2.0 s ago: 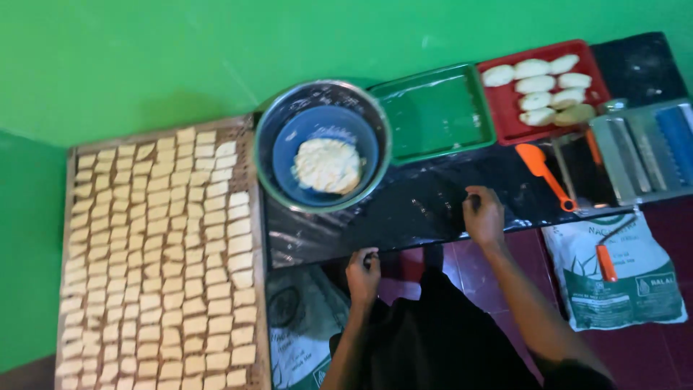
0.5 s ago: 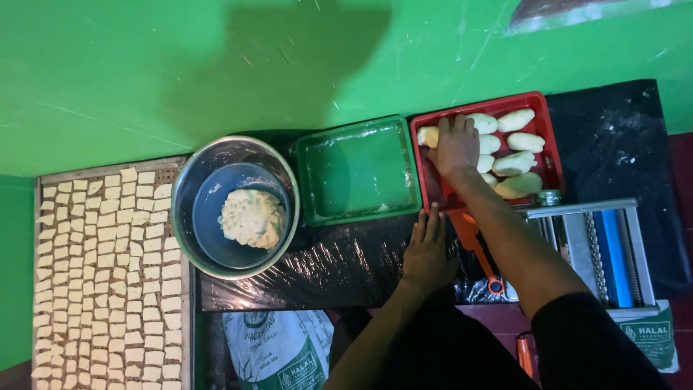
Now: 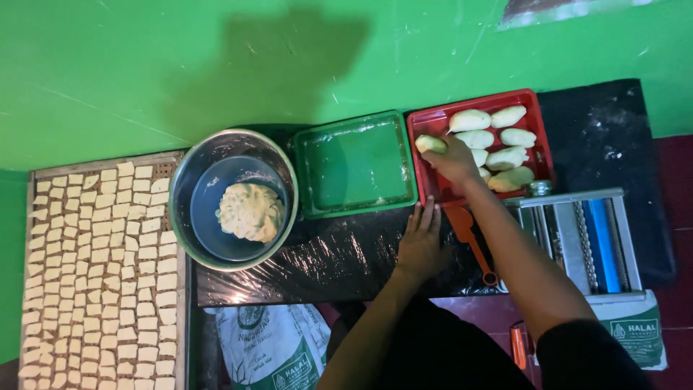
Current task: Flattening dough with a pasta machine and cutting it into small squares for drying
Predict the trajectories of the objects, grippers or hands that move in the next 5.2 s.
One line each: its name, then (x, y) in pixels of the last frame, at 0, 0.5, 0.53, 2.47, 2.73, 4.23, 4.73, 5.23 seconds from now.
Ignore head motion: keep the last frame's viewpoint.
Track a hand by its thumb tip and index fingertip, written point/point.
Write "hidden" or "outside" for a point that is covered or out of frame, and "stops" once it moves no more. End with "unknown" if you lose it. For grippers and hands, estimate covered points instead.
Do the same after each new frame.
pale dough piece: (430, 144) (388, 231) (378, 242) (367, 328) (350, 346) (349, 342) (366, 319) (374, 318)
left hand: (450, 250)/(435, 208) (352, 216)/(371, 201) (344, 216)/(368, 199) (319, 301)/(355, 244) (303, 282)/(345, 227) (385, 282)/(382, 277) (393, 286)/(392, 273) (395, 289)/(392, 269)
right hand: (420, 155)/(433, 148) (390, 244)/(392, 216) (380, 255)/(381, 226) (424, 262)/(396, 224) (392, 331)/(370, 272) (390, 379)/(354, 305) (379, 296)/(377, 290) (368, 296)/(365, 289)

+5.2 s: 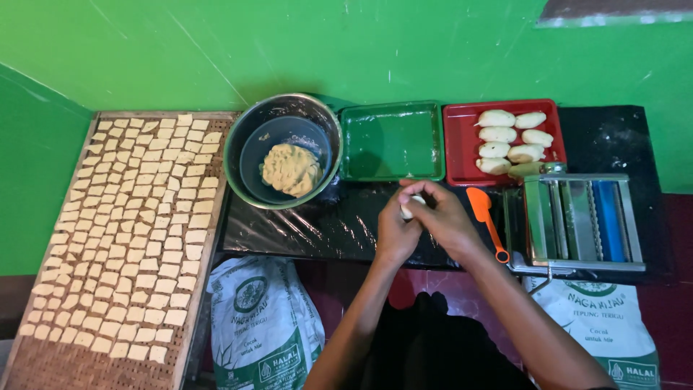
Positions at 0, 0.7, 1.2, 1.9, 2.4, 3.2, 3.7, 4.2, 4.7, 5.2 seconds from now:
pale dough piece: (412, 206) (409, 215) (392, 201) (399, 209) (402, 214) (391, 215) (412, 213) (402, 223) (409, 236) (535, 213)
pasta machine crank with orange grip: (524, 320) (524, 320) (524, 320) (524, 320) (524, 320) (524, 320) (524, 320) (524, 320) (514, 312) (506, 304)
left hand: (422, 217)/(423, 198) (407, 194)/(411, 193) (368, 183)/(381, 193) (377, 199)/(394, 193) (360, 190)/(412, 165) (356, 176)/(381, 155) (383, 188)/(407, 181) (390, 219)/(402, 209) (416, 238)/(406, 222) (545, 228)/(530, 196)
right hand: (405, 201)/(402, 197) (436, 176)/(425, 176) (428, 207)/(427, 197) (421, 216)/(418, 219) (454, 185)/(441, 176) (403, 219)/(397, 181) (440, 172)/(437, 156) (426, 176)/(433, 158) (511, 238)/(509, 237) (498, 318)/(508, 311)

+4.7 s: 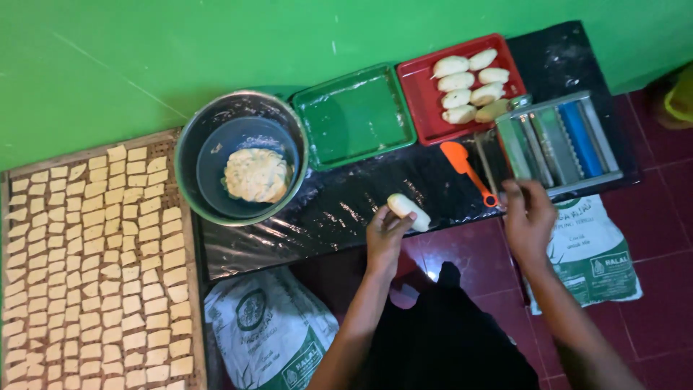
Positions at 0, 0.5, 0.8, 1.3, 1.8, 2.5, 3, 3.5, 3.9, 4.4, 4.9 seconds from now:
pale dough piece: (408, 212) (528, 154) (561, 133) (559, 136) (554, 133) (559, 134) (553, 135) (549, 136) (541, 137) (532, 138) (532, 138)
pasta machine crank with orange grip: (520, 252) (509, 246) (503, 246) (506, 245) (489, 250) (611, 228) (542, 230) (491, 241) (515, 246) (620, 229) (557, 230)
left hand: (417, 214)/(401, 200) (539, 166)/(516, 139) (567, 147)/(558, 118) (558, 152)/(558, 126) (553, 151)/(551, 124) (562, 148)/(553, 126) (560, 148)/(543, 138) (548, 154)/(536, 134) (532, 160)/(528, 128) (525, 157)/(511, 139) (512, 161)/(516, 153)
right hand: (509, 185)/(506, 184) (508, 262)/(514, 251) (505, 257)/(506, 253) (506, 254)/(507, 254) (488, 258)/(488, 269) (601, 230)/(598, 240) (537, 232)/(536, 237) (488, 243)/(486, 255) (508, 249)/(510, 269) (608, 234)/(607, 241) (551, 230)/(552, 236)

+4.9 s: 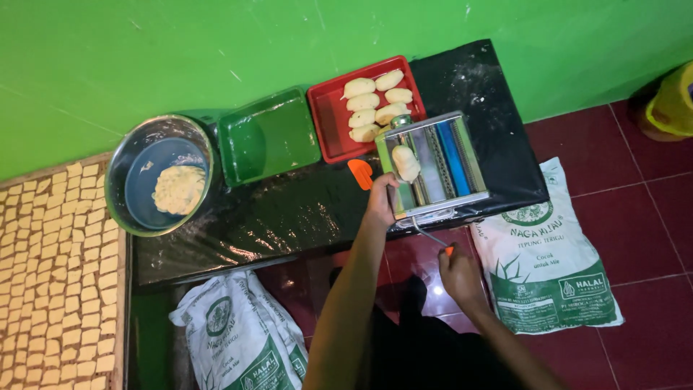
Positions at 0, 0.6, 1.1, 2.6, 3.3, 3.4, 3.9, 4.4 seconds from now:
pale dough piece: (406, 163) (406, 163) (406, 163) (411, 173) (409, 172) (408, 167) (406, 170) (386, 186)
pasta machine crank with orange grip: (449, 251) (386, 264) (387, 269) (431, 260) (377, 272) (379, 269) (416, 270) (475, 254)
left hand: (395, 183)/(405, 175) (393, 184)/(402, 177) (388, 173)/(394, 174) (391, 191)/(392, 182) (383, 191)/(386, 182) (384, 190)/(386, 181) (377, 192)/(379, 188) (372, 188)/(372, 187)
right hand: (440, 252)/(446, 257) (377, 269)/(382, 282) (379, 271)/(377, 281) (423, 262)/(431, 267) (369, 269)/(373, 277) (367, 273)/(370, 278) (409, 273)/(406, 277) (463, 255)/(469, 258)

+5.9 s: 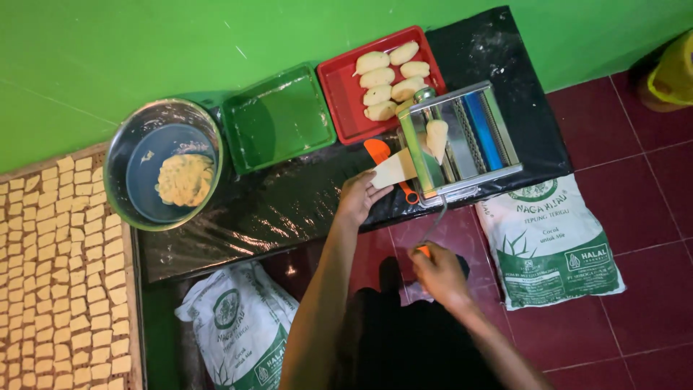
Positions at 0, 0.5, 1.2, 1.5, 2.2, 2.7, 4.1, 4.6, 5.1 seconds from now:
pale dough piece: (400, 166) (397, 168) (393, 167) (390, 167) (388, 167) (388, 168) (380, 171) (378, 168) (375, 169)
pasta machine crank with orange grip: (423, 252) (488, 247) (474, 232) (447, 236) (418, 249) (487, 240) (417, 245) (432, 245) (496, 231)
left hand: (373, 170)/(377, 168) (366, 173)/(369, 172) (358, 172)/(361, 171) (355, 172)/(357, 172) (349, 171)/(352, 171) (346, 175)/(348, 175) (335, 176)/(337, 176) (334, 174)/(336, 175) (328, 173)/(328, 173)
right hand: (412, 256)/(411, 270) (478, 249)/(480, 256) (467, 233)/(470, 241) (439, 237)/(444, 249) (408, 251)/(409, 269) (473, 244)/(475, 247) (411, 244)/(413, 254) (423, 247)/(424, 264) (485, 234)/(485, 241)

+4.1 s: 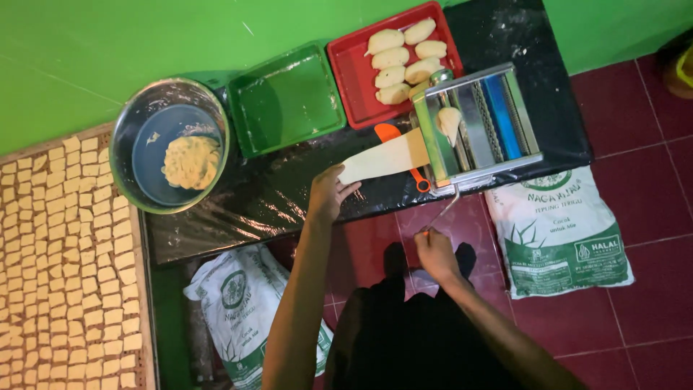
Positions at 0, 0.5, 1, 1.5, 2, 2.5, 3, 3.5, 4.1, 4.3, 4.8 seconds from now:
pale dough piece: (389, 157) (387, 154) (383, 154) (379, 157) (377, 162) (374, 162) (374, 158) (373, 160) (370, 162) (369, 162) (362, 164)
pasta machine crank with orange grip: (426, 234) (444, 236) (512, 222) (507, 212) (454, 222) (417, 237) (461, 236) (521, 222) (493, 215) (481, 219) (448, 226)
left hand: (342, 161)/(344, 161) (341, 160)/(343, 160) (334, 158)/(335, 158) (325, 161)/(327, 162) (330, 172)/(326, 168) (318, 167)/(319, 166) (317, 164)/(319, 164) (317, 161)/(319, 162) (319, 170)/(318, 162) (309, 159)/(313, 158) (299, 171)/(303, 169)
right hand: (420, 232)/(420, 242) (434, 238)/(435, 256) (500, 225)/(499, 232) (499, 213)/(502, 218) (446, 222)/(449, 236) (407, 240)/(408, 257) (449, 237)/(447, 253) (505, 226)/(510, 234) (489, 216)/(493, 219) (475, 221)/(481, 225) (441, 227)/(446, 236)

